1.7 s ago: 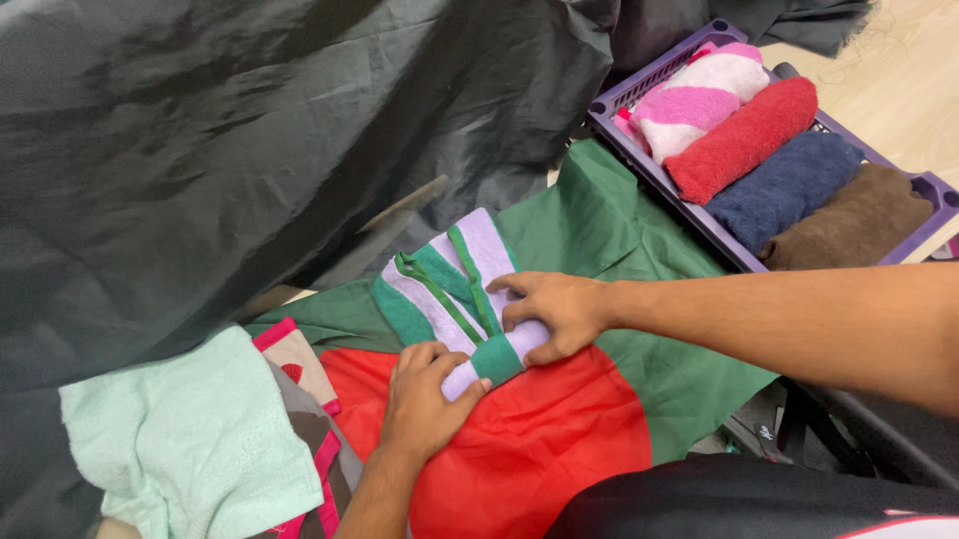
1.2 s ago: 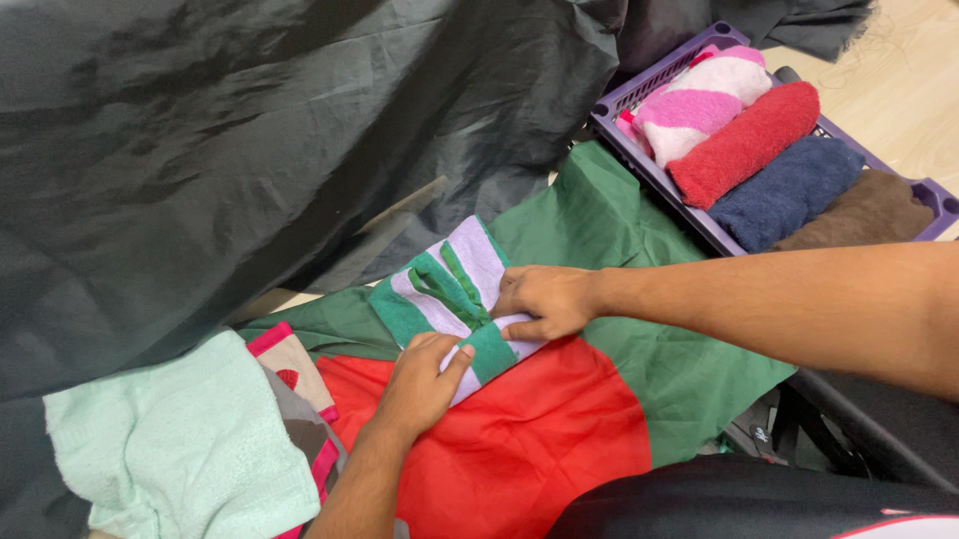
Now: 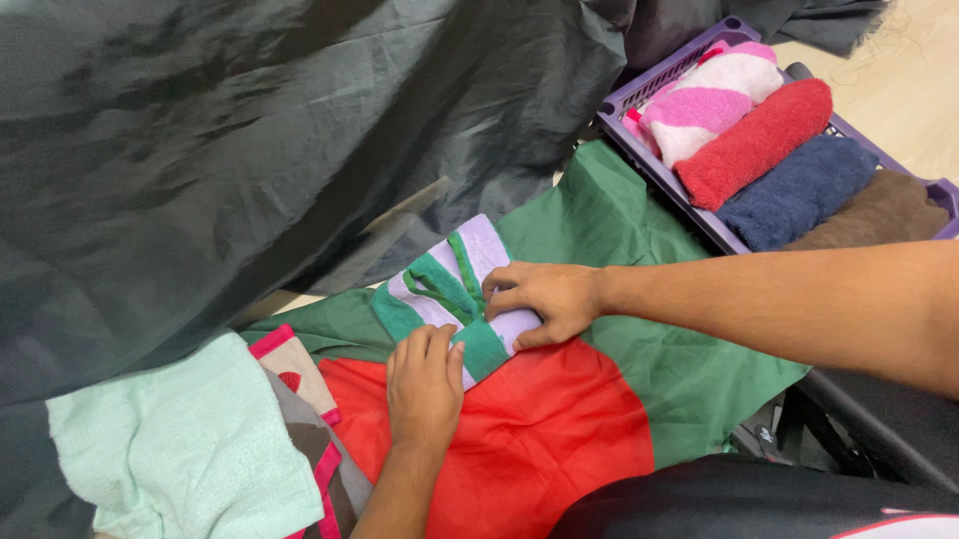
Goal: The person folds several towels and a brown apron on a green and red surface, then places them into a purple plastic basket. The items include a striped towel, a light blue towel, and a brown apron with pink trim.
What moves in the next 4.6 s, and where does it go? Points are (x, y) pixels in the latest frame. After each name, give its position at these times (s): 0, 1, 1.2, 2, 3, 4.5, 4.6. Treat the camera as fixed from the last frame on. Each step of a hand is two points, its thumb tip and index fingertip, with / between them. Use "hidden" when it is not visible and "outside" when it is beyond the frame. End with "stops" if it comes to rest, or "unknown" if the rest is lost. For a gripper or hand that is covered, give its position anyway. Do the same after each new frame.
green and lavender striped towel: (457, 304) (453, 296) (452, 292) (449, 297) (490, 374) (503, 352) (511, 340)
left hand: (462, 345)/(451, 325) (464, 320)/(435, 295) (464, 323)/(433, 291) (415, 279)/(401, 270) (527, 426)/(497, 416) (497, 402)/(460, 372) (507, 389)/(469, 361)
right hand: (521, 349)/(491, 321) (482, 284)/(473, 240) (475, 276)/(475, 257) (461, 262)/(455, 225) (543, 391)/(540, 371) (559, 303)/(550, 297) (574, 288)/(562, 285)

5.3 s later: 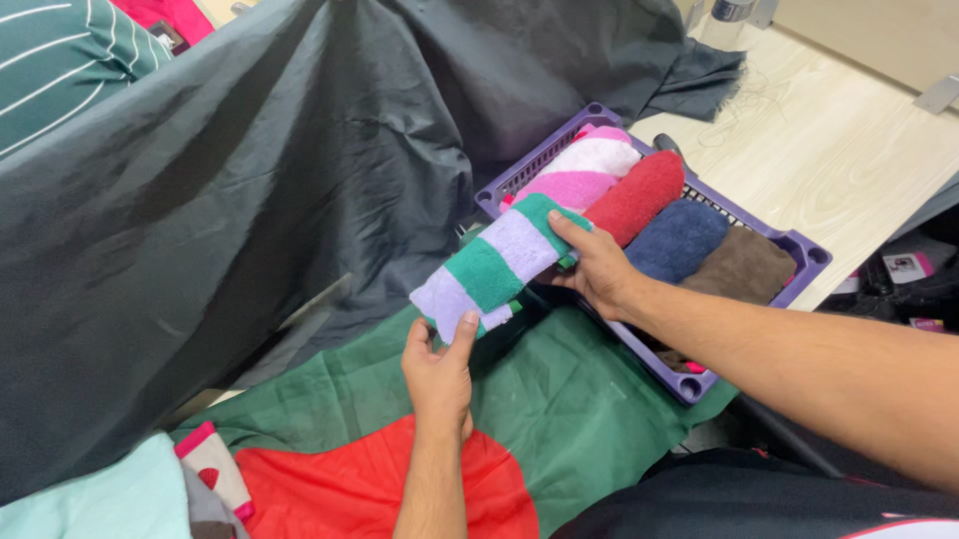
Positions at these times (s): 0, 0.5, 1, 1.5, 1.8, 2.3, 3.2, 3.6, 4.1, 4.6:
green and lavender striped towel: (494, 266) (554, 195) (564, 162) (558, 178) (552, 178) (558, 183) (572, 201) (586, 182) (572, 187) (583, 198)
left hand: (470, 314)/(458, 307) (529, 232)/(511, 224) (549, 199)/(535, 191) (545, 220)/(525, 218) (546, 220)/(500, 208) (554, 203)/(501, 180) (580, 234)/(496, 213) (567, 251)/(513, 230) (550, 219)/(511, 224) (577, 239)/(554, 220)
right hand: (556, 216)/(537, 220) (624, 150)/(605, 153) (628, 114)/(614, 103) (603, 143)/(605, 121) (612, 146)/(586, 108) (606, 165)/(589, 109) (624, 186)/(617, 118) (608, 190)/(612, 153) (615, 181)/(631, 149) (637, 186)/(620, 166)

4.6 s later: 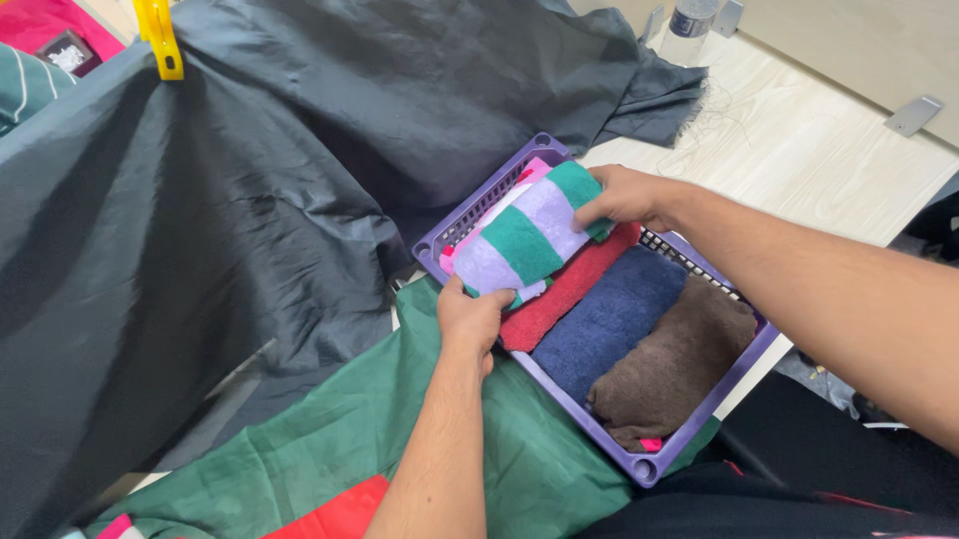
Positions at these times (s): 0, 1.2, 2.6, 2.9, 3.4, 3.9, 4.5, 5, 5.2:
left hand: (512, 293)/(491, 269) (507, 317)/(483, 267) (496, 304)/(437, 288) (450, 356)/(408, 345) (370, 486)/(353, 471) outside outside outside outside
right hand: (577, 228)/(563, 202) (606, 216)/(560, 198) (529, 230)/(526, 192) (492, 289)/(483, 256) (397, 435)/(382, 401) outside outside outside outside

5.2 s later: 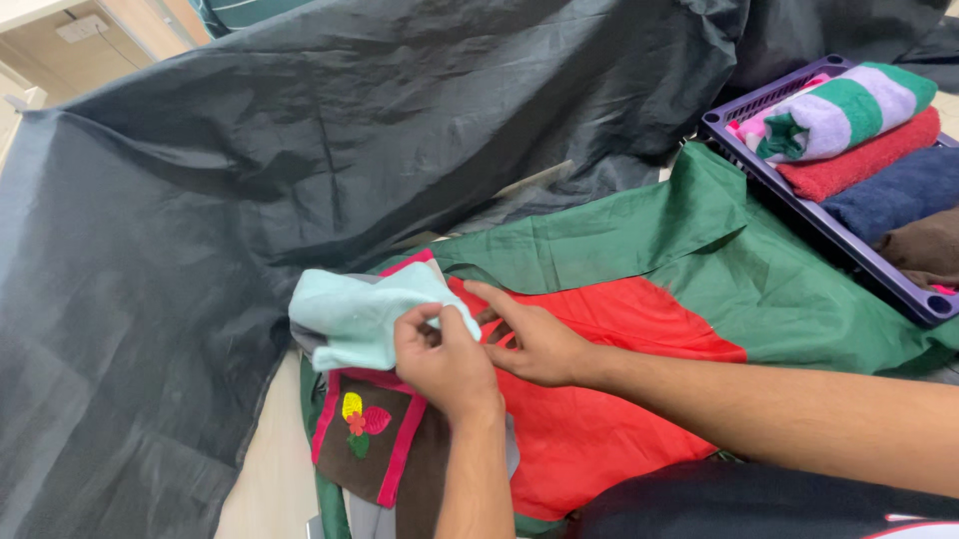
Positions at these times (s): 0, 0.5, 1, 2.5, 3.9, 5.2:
light blue towel: (375, 316) (502, 285) (574, 268) (611, 318) (587, 302) (589, 305)
left hand: (447, 307)/(437, 304) (491, 328)/(431, 296) (570, 297)/(544, 274) (592, 419)/(583, 407) (539, 340)/(514, 351) (534, 259)/(527, 246)
right hand: (485, 352)/(471, 287) (517, 263)/(489, 256) (628, 174)/(608, 187) (761, 307)/(742, 307) (661, 250)/(669, 228) (680, 297)/(671, 298)

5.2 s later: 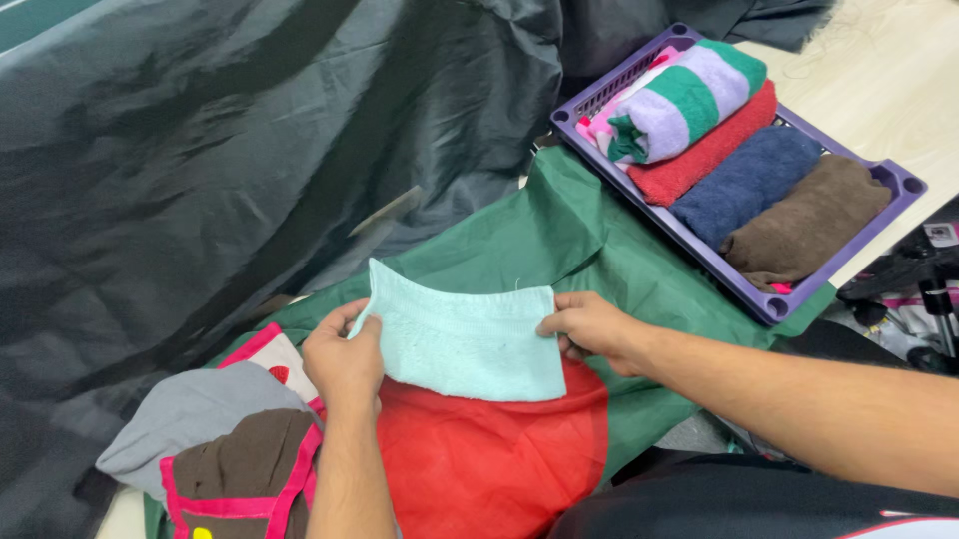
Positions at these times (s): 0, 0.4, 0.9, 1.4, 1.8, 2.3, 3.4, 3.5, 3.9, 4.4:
light blue towel: (462, 338) (468, 352) (471, 344) (468, 365) (464, 368) (459, 356) (454, 355) stops
left hand: (376, 319)/(368, 303) (394, 336)/(356, 314) (496, 415)/(489, 425) (485, 458)/(470, 440) (508, 481)/(498, 448) (480, 439)/(473, 444) (490, 448)/(481, 435) (487, 443)/(480, 434) (472, 422)/(469, 420) (477, 429)/(480, 425)
right hand: (539, 329)/(534, 326) (541, 382)/(540, 389) (553, 364)/(539, 389) (559, 400)/(553, 365) (570, 422)/(542, 399) (540, 413)/(539, 388) (548, 404)/(527, 394) (543, 401)/(525, 390) (529, 384)/(515, 379) (533, 389)/(521, 391)

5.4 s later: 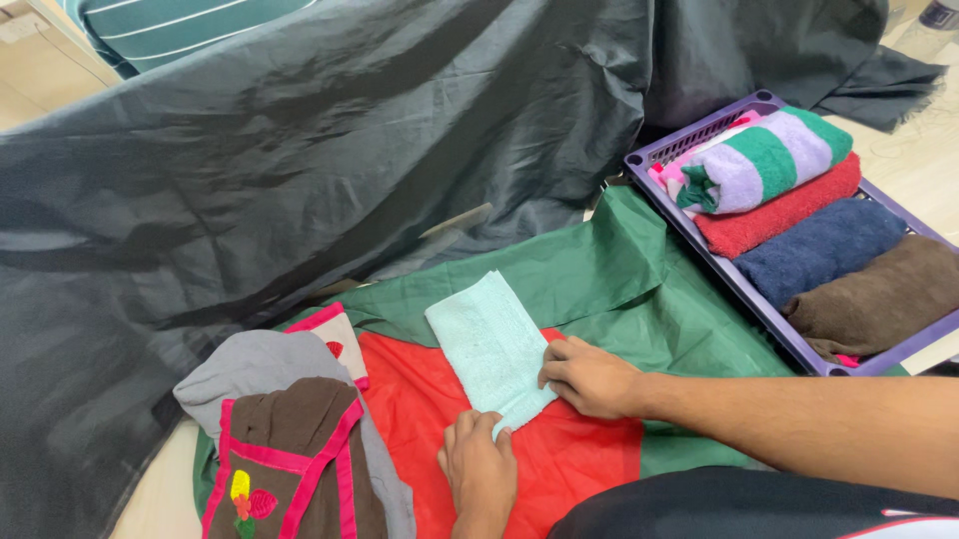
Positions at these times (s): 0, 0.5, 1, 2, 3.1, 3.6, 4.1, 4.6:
light blue towel: (491, 350) (490, 341) (487, 345) (484, 340) (486, 338) (486, 334) (483, 332) (484, 325)
left hand: (508, 430)/(497, 413) (492, 403)/(489, 404) (500, 408)/(485, 401) (495, 411)/(476, 389) (477, 395)/(473, 384) (475, 392)/(480, 385) (485, 387)/(472, 374) (475, 371)/(465, 366)
right hand: (555, 390)/(546, 387) (548, 383)/(540, 374) (543, 384)/(535, 374) (537, 373)/(522, 361) (539, 366)/(524, 356) (535, 360)/(524, 355) (533, 356)/(519, 344) (527, 339)/(510, 330)

